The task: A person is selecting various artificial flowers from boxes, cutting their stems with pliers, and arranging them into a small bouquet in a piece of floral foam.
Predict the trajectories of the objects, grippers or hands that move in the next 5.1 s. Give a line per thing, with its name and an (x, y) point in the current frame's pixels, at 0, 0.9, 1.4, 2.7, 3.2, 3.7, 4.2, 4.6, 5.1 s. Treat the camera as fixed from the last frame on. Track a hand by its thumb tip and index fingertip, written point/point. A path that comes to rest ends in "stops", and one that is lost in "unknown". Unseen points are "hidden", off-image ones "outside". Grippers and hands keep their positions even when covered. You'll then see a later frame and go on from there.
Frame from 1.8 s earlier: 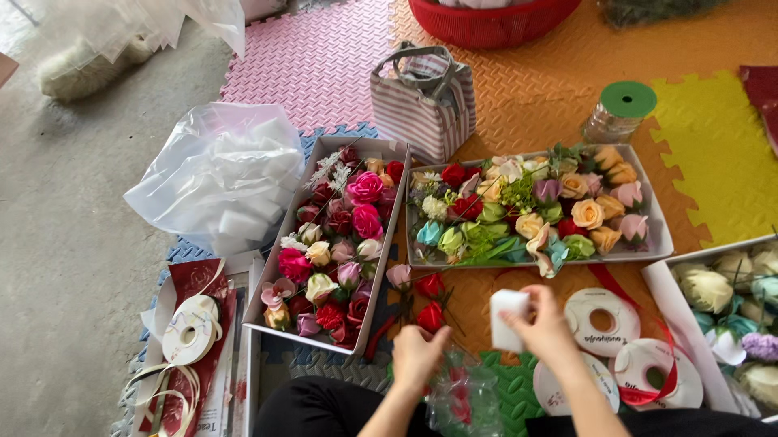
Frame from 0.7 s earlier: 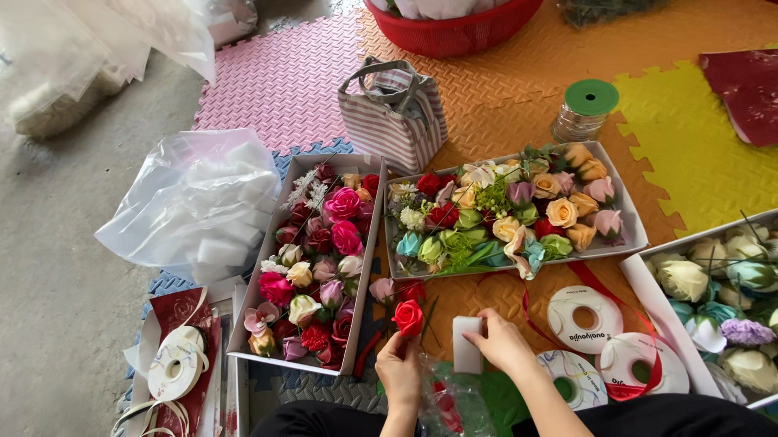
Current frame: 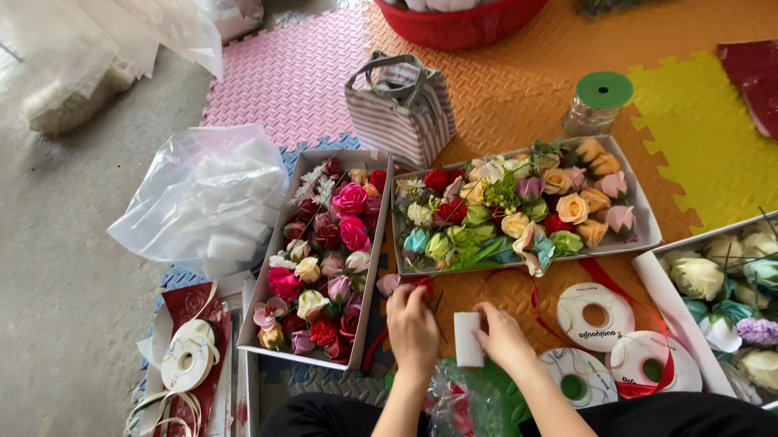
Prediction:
cream flower with green leafy stem: (528, 246) (543, 273) (552, 260) (518, 200) stops
pale pink orchid on wire stem: (452, 189) (452, 189) (452, 189) (447, 192) (443, 111) (473, 193) (489, 319) (466, 372) (468, 374)
left hand: (420, 310)/(424, 294) (434, 310)/(443, 301) (448, 309)/(456, 299) (444, 233)/(441, 236) (442, 192)/(445, 187) (455, 282)/(469, 288) (453, 324)/(477, 322) (444, 339)/(456, 340) (458, 400)/(448, 396)
right hand: (475, 336)/(477, 319) (486, 301)/(495, 299) (487, 298)/(496, 292) (509, 281)/(511, 267) (515, 274)/(510, 257) (498, 290)/(488, 265) (486, 352)/(484, 333) (486, 380)/(477, 367) (485, 369)/(479, 364)

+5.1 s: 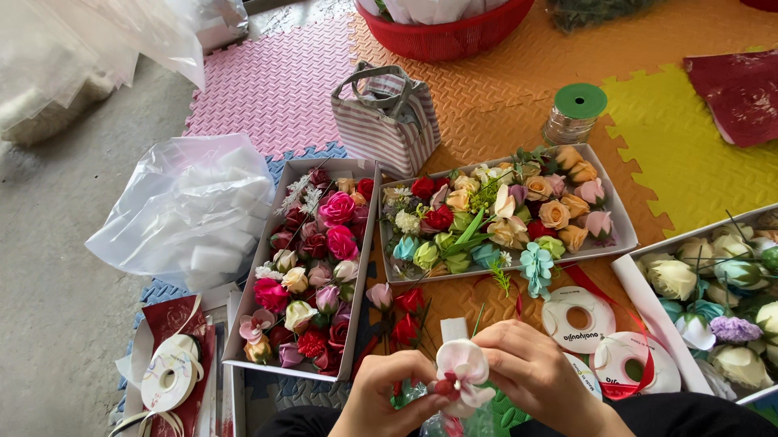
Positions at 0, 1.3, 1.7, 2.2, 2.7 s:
pale pink orchid on wire stem: (461, 376) (440, 201) stops
left hand: (454, 401)/(444, 397) (443, 265)/(441, 268) (465, 272)/(459, 291) (437, 329)/(425, 330) (461, 345)/(453, 338)
right hand: (479, 369)/(472, 364) (504, 289)/(505, 304) (505, 300)/(498, 296) (507, 302)/(496, 286) (509, 315)/(498, 287)

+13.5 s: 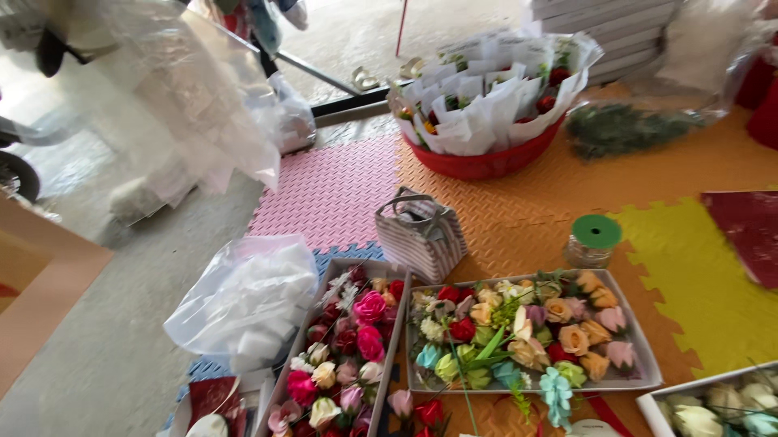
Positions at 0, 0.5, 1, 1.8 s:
box of white and teal flowers: (720, 409) (720, 409) outside outside

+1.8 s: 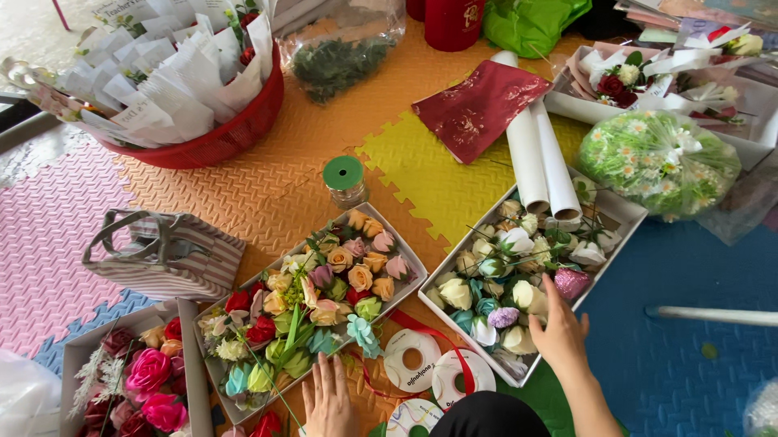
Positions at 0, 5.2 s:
right hand: (532, 323)/(546, 280) (356, 374)/(346, 343)

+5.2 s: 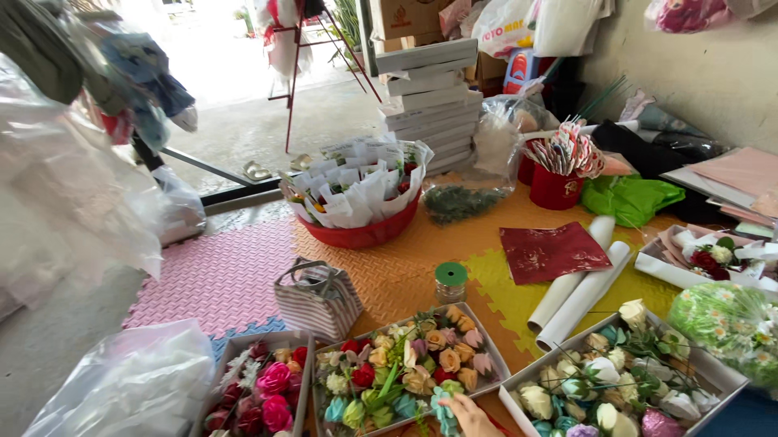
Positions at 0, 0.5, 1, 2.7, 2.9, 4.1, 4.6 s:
right hand: (440, 435)/(434, 409) (452, 427)/outside (463, 417)/(452, 408) outside outside/(447, 424) outside outside

